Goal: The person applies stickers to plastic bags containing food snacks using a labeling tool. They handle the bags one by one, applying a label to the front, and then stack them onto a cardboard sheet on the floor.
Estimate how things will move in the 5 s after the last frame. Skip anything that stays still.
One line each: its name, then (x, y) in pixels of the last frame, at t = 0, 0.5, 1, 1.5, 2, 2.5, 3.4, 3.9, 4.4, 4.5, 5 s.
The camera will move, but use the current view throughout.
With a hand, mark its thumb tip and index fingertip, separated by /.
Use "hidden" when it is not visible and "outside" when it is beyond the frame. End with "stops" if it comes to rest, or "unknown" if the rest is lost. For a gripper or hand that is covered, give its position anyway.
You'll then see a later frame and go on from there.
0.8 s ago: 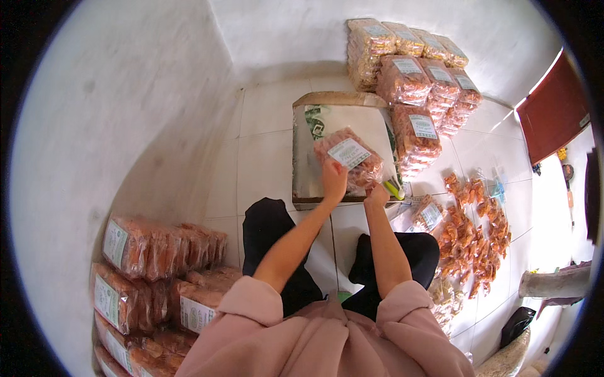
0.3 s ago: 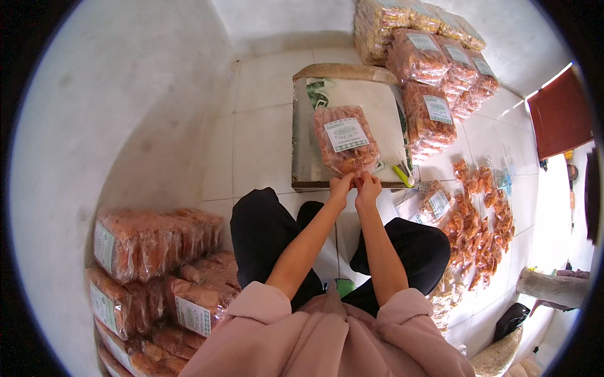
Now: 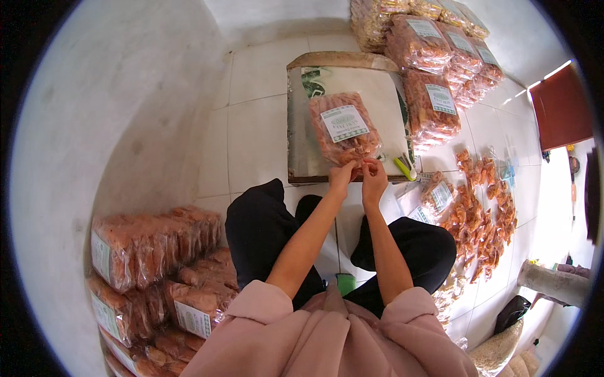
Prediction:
yellow-green stapler: (405, 168) (405, 168) (405, 168) (405, 168) (405, 168) (405, 168) (405, 168) (405, 168) (404, 166) (404, 166) (393, 180)
right hand: (364, 163)/(368, 161) (368, 162)/(368, 156) (366, 161)/(376, 149) (367, 159)/(370, 155) (370, 154)/(370, 155) (369, 157)/(368, 158) (366, 158)/(368, 160) (369, 161)/(370, 163) (394, 166)/(411, 156) (392, 167)/(408, 155) (401, 174)/(383, 167)

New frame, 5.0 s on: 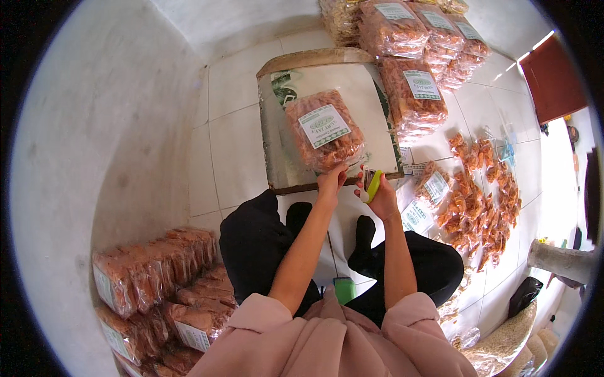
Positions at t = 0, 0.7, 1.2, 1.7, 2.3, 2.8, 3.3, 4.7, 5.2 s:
labeled plastic bag of orange snacks: (325, 130) (326, 131) (326, 130) (325, 129) (323, 129) (321, 131) (315, 133) (369, 120) (422, 87)
yellow-green stapler: (372, 184) (355, 179) (356, 176) (355, 175) (351, 177) (353, 179) (366, 156) hidden (366, 168)
left hand: (345, 165)/(341, 164) (344, 164)/(343, 163) (344, 161)/(343, 163) (342, 161)/(341, 162) (342, 159)/(341, 162) (336, 165)/(338, 166) (325, 175)/(320, 175) (346, 108)/(329, 119) (412, 80)/(388, 87)
right hand: (384, 174)/(364, 168) (357, 165)/(350, 169) (354, 159)/(350, 167) (349, 157)/(349, 164) (347, 160)/(347, 163) (354, 161)/(348, 167) (358, 154)/(377, 146) (409, 118)/(423, 100) (446, 87)/(453, 76)

